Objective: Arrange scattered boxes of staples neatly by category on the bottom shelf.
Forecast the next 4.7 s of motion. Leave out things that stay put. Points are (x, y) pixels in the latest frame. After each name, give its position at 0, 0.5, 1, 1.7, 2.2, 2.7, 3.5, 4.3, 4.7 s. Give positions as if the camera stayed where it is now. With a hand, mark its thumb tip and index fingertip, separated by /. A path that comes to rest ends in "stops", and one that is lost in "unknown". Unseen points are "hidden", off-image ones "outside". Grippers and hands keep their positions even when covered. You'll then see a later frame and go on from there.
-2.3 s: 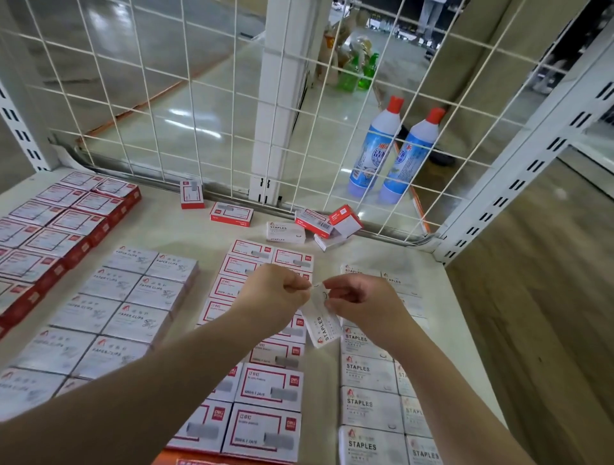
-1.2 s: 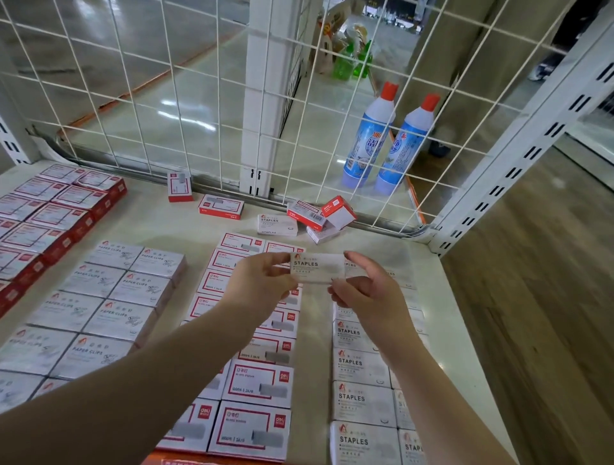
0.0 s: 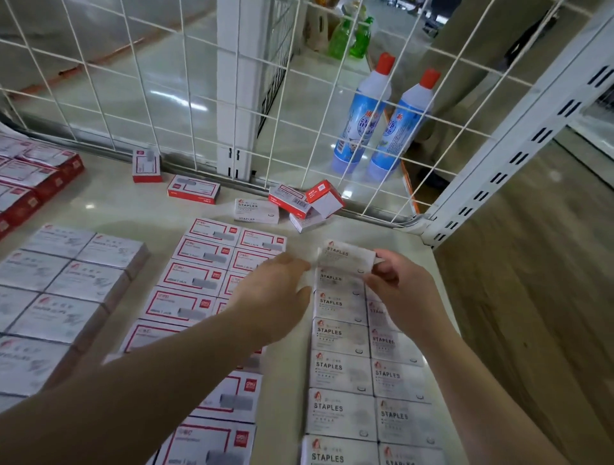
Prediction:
white staples box: (346, 259) (349, 237) (368, 241) (381, 247) (379, 249) (377, 248) (380, 250) (376, 246) (376, 246)
left hand: (313, 276)/(314, 253) (323, 271)/(327, 241) (350, 273)/(363, 250) (367, 270)/(372, 257) (368, 271)/(374, 254) (369, 272)/(374, 257) (373, 268)/(372, 247) (322, 250)/(323, 232) (241, 239)/(245, 229)
right hand: (362, 272)/(357, 257) (364, 245)/(356, 231) (380, 248)/(372, 233) (383, 247)/(385, 234) (367, 252)/(365, 239) (356, 249)/(363, 238) (395, 260)/(391, 248) (374, 251)/(372, 234) (296, 218)/(293, 208)

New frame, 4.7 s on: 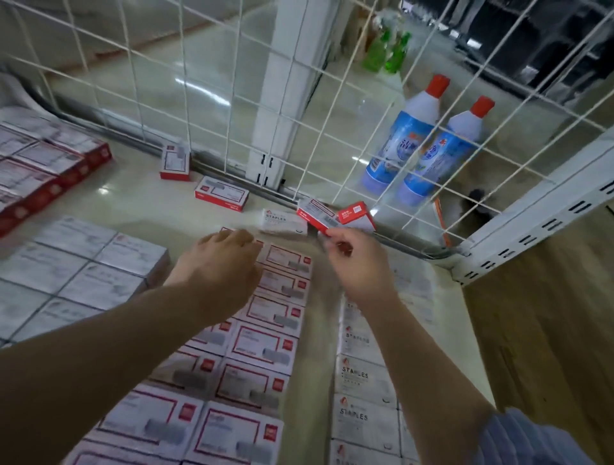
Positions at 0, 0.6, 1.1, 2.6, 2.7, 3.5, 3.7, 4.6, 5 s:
white staples box: (284, 222) (266, 213) (265, 211) (352, 307) (355, 308) (396, 277) (384, 266) (376, 271) (378, 273)
left hand: (268, 256)/(271, 243) (247, 251)/(253, 238) (244, 247)/(251, 236) (323, 310)/(318, 295) (324, 313)/(321, 297) (357, 302)/(359, 277) (354, 298)/(355, 273) (359, 287)/(353, 266) (360, 289)/(355, 265)
right hand: (326, 239)/(323, 227) (282, 222)/(284, 208) (272, 222)/(280, 226) (365, 316)/(362, 275) (368, 319)/(364, 275) (401, 287)/(394, 274) (391, 272)/(380, 258) (392, 278)/(383, 254) (390, 278)/(383, 255)

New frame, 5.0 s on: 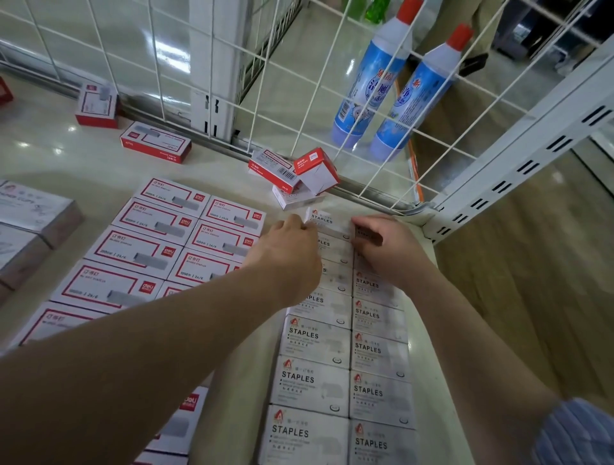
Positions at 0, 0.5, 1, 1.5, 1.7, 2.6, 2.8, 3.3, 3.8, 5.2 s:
red and white paper clip box: (316, 170) (316, 170) (317, 172) (303, 180) (293, 207) (270, 281) (270, 288) (270, 270) (265, 272) outside
left hand: (318, 246)/(315, 222) (296, 231)/(303, 202) (249, 229)/(257, 202) (230, 203)/(234, 178) (254, 191)/(248, 175) (251, 292)/(270, 245) (256, 298)/(269, 245) (253, 262)/(264, 241) (240, 260)/(252, 240) outside
right hand: (354, 236)/(348, 211) (353, 224)/(355, 197) (320, 180)/(323, 153) (308, 192)/(314, 170) (286, 215)/(288, 193) (286, 302)/(280, 253) (285, 316)/(277, 272) (277, 299)/(285, 244) (278, 306)/(281, 248) outside

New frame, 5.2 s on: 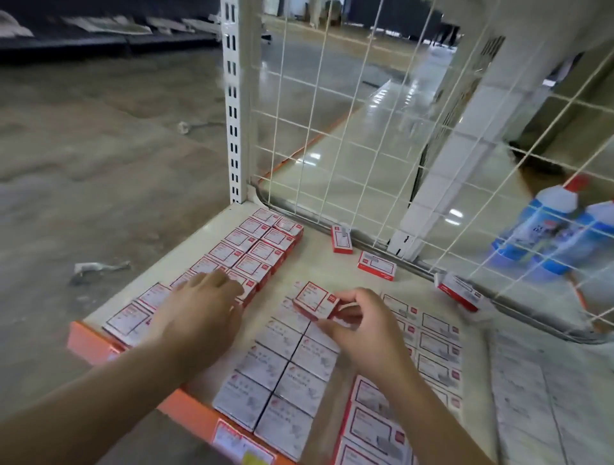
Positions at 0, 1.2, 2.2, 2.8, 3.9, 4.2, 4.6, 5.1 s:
red and white paper clip box: (316, 301) (211, 269) (185, 278) stops
left hand: (247, 290)/(253, 277) (185, 307)/(190, 316) (180, 311)/(189, 314) (182, 311)/(193, 313) (179, 315)/(191, 314) stops
right hand: (315, 319)/(330, 294) (220, 264)/(226, 250) (195, 278)/(188, 262) (194, 279)/(190, 260) (182, 270)/(171, 252) stops

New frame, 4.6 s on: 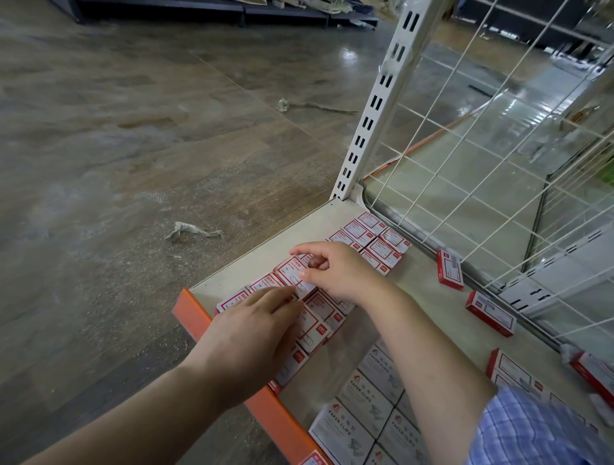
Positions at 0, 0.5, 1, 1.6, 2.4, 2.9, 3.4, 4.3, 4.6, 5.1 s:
red and white staples box: (490, 314) (490, 314) (490, 314) (490, 314) (490, 314) (490, 314) (490, 314) (522, 345) (517, 399) (521, 390)
left hand: (297, 325)/(300, 319) (296, 324)/(300, 320) (292, 336)/(293, 327) (283, 379)/(289, 345) (307, 340)/(316, 325) (444, 362)/(446, 337) (487, 360)/(478, 349) (478, 337)/(469, 318) (489, 355)/(485, 338) (497, 371)/(493, 378)
right hand: (296, 267)/(285, 244) (298, 269)/(284, 247) (312, 267)/(306, 247) (302, 319)/(306, 306) (347, 318)/(342, 310) (482, 356)/(468, 345) (517, 337)/(512, 326) (539, 366)/(545, 332) (542, 418)/(541, 368) (552, 428)/(552, 388)

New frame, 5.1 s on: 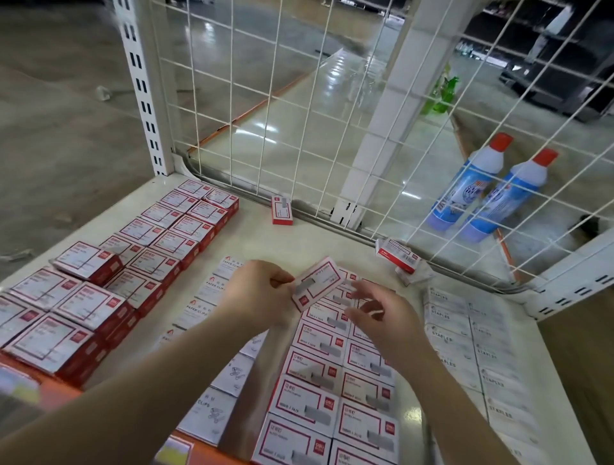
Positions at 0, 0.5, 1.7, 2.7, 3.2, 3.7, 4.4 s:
red and white staples box: (317, 283) (330, 287) (332, 302) (358, 260) (347, 260) (343, 259) (330, 254)
left hand: (295, 276)/(298, 282) (312, 289)/(314, 285) (308, 297)/(310, 291) (319, 286)/(331, 267) (331, 286)/(339, 267) (335, 280)/(338, 266) (281, 247)/(283, 241)
right hand: (344, 302)/(345, 273) (335, 298)/(331, 286) (347, 314)/(347, 275) (366, 271)/(364, 257) (360, 269)/(356, 254) (348, 266)/(349, 246) (318, 235)/(320, 225)

